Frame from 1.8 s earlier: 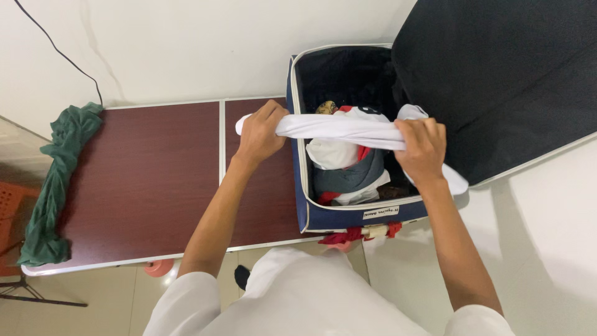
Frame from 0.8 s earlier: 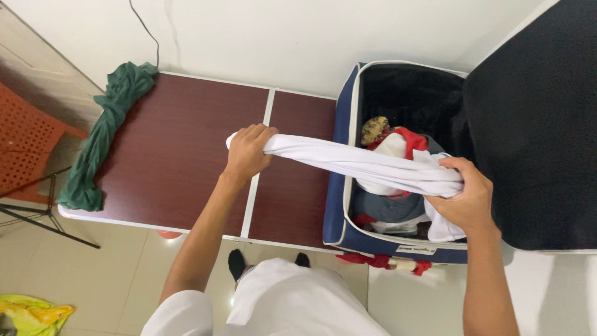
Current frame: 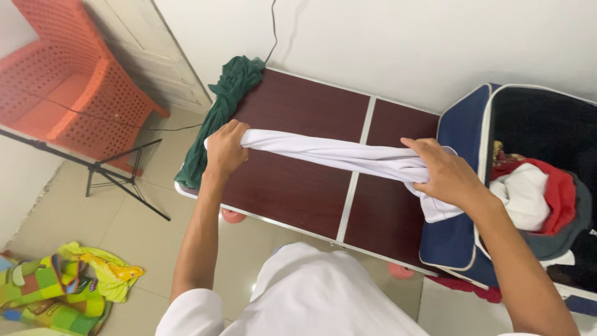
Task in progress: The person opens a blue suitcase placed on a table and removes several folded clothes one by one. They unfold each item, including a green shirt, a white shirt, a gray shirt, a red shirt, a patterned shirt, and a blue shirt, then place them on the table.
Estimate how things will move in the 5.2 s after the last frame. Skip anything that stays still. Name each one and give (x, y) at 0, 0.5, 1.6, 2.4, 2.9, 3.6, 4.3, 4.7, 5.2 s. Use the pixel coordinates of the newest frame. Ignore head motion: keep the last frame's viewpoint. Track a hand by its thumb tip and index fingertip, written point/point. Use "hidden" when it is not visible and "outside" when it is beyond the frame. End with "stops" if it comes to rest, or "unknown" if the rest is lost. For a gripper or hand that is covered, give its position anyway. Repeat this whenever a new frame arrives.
white shirt: (336, 153) (286, 152) (240, 116) (224, 115) (226, 119) (220, 116) (219, 122) stops
left hand: (244, 144)/(247, 131) (204, 149)/(208, 139) (213, 159)/(200, 162) (203, 166)/(191, 159) (212, 161)/(193, 150) (218, 167)/(192, 152) (259, 182)/(259, 180) (289, 179)/(291, 177) (299, 191)/(302, 190)
right hand: (412, 184)/(405, 141) (368, 175)/(349, 141) (267, 64)/(261, 63) (238, 70)/(235, 69) (251, 85)/(236, 71) (270, 112)/(265, 99) (325, 172)/(325, 169) (354, 195)/(355, 192) (369, 236)/(373, 232)

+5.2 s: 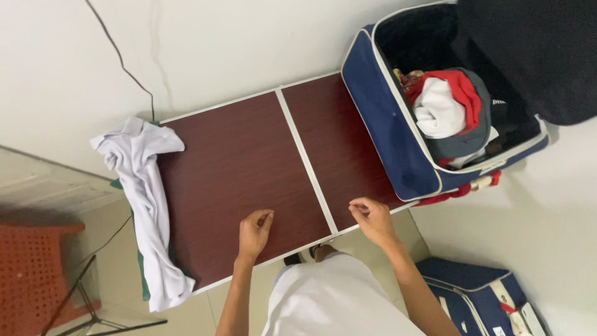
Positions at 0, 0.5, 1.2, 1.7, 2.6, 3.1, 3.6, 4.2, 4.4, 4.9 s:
gray shirt: (469, 141) (469, 141) (469, 141) (479, 120) (487, 94) (459, 92) (480, 91) (454, 99) (463, 99) (465, 115)
left hand: (271, 213)/(272, 210) (297, 201)/(297, 196) (425, 156)/(423, 151) (458, 148)/(457, 125) (494, 105)/(474, 93) (464, 105)/(454, 90) (434, 109)/(434, 87) (394, 92)/(390, 89) (387, 101)/(387, 93) (366, 119)/(370, 103)
right hand: (351, 208)/(352, 202) (403, 202)/(404, 197) (486, 142)/(487, 142) (478, 118)/(480, 119) (473, 114)/(501, 71) (459, 100)/(463, 81) (511, 94)/(518, 83) (504, 129)/(497, 99) (519, 112)/(522, 88) (548, 136)/(519, 109)

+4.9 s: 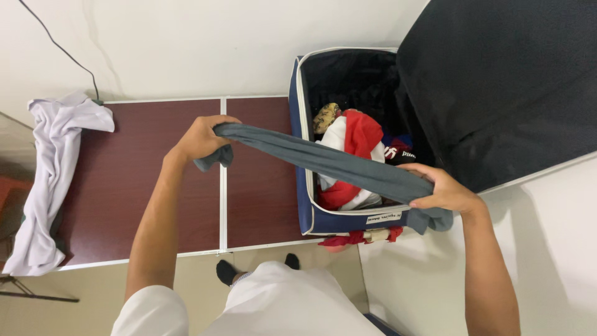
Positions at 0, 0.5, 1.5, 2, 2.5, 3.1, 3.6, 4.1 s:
gray shirt: (326, 161) (291, 170) (170, 185) (147, 178) (116, 175) (45, 160) (51, 166) (45, 168)
left hand: (230, 141)/(241, 127) (191, 172)/(196, 152) (63, 198)/(80, 193) (38, 209)/(56, 206) (18, 235)/(33, 228) outside (35, 230)/(26, 226) (40, 222)/(15, 218)
right hand: (412, 205)/(398, 170) (391, 187)/(367, 162) (255, 170)/(243, 160) (226, 144)/(214, 140) (184, 119)/(163, 116) (86, 98)/(67, 100) (68, 107)/(60, 110) (61, 141)/(50, 126)

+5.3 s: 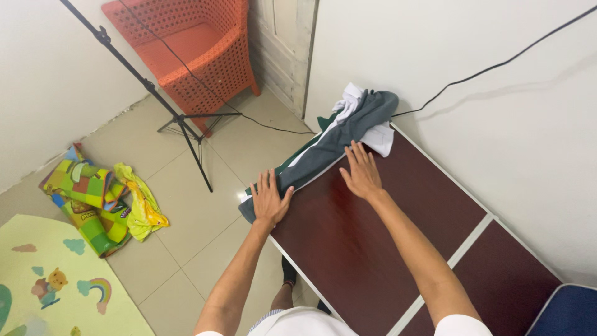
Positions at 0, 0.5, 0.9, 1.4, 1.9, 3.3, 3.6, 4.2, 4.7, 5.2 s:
gray shirt: (325, 151) (310, 161) stops
left hand: (292, 187)/(270, 169) (318, 230)/(316, 219) (338, 265)/(337, 258) (361, 287)/(360, 280) (374, 300)/(373, 294) outside outside outside outside outside
right hand: (342, 169)/(348, 147) (364, 242)/(367, 229) (413, 282)/(414, 273) (429, 324)/(430, 315) outside outside outside outside outside outside

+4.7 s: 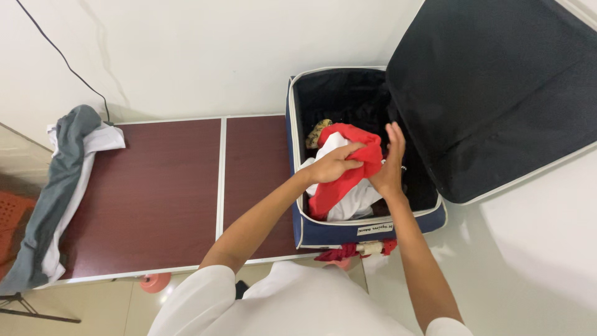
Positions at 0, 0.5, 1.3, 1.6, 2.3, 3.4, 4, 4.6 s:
red shirt: (354, 168) (371, 162) (328, 144) (338, 139) (335, 129) (195, 186) (117, 219) (81, 190)
left hand: (361, 164)/(371, 146) (344, 205)/(355, 171) (271, 128)/(278, 116) (266, 139)/(273, 125) (251, 132)/(256, 134) (85, 222)/(117, 217) (40, 280)/(53, 272) (32, 262)/(36, 256)
right hand: (360, 156)/(385, 127) (396, 128)/(407, 128) (370, 183)/(374, 155) (398, 157)/(392, 139) (411, 149)/(394, 134) (282, 158)/(263, 147) (182, 162)/(175, 157) (132, 127)/(118, 125)

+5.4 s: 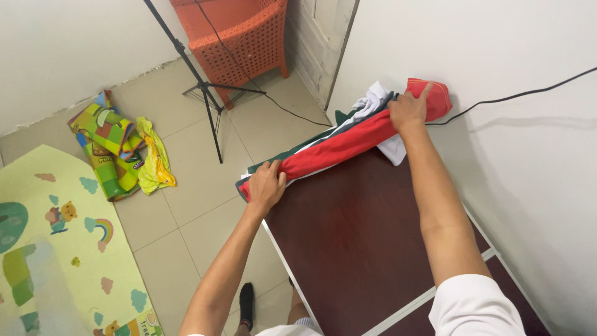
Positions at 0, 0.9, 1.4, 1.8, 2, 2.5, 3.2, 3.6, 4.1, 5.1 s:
red shirt: (340, 147) (339, 148) (335, 150) (337, 151) (337, 152) (341, 149) (349, 161) stops
left hand: (281, 172)/(279, 162) (287, 171)/(278, 162) (295, 172)/(284, 155) (295, 172)/(284, 156) (296, 173)/(284, 157) (298, 184)/(295, 173) (304, 243)/(306, 241) (309, 263)/(311, 260) (347, 289)/(350, 286) outside
right hand: (397, 108)/(395, 110) (384, 128)/(392, 111) (368, 131)/(380, 115) (366, 132)/(380, 115) (367, 132)/(383, 114) (367, 171)/(374, 163) (368, 290)/(372, 287) outside outside outside

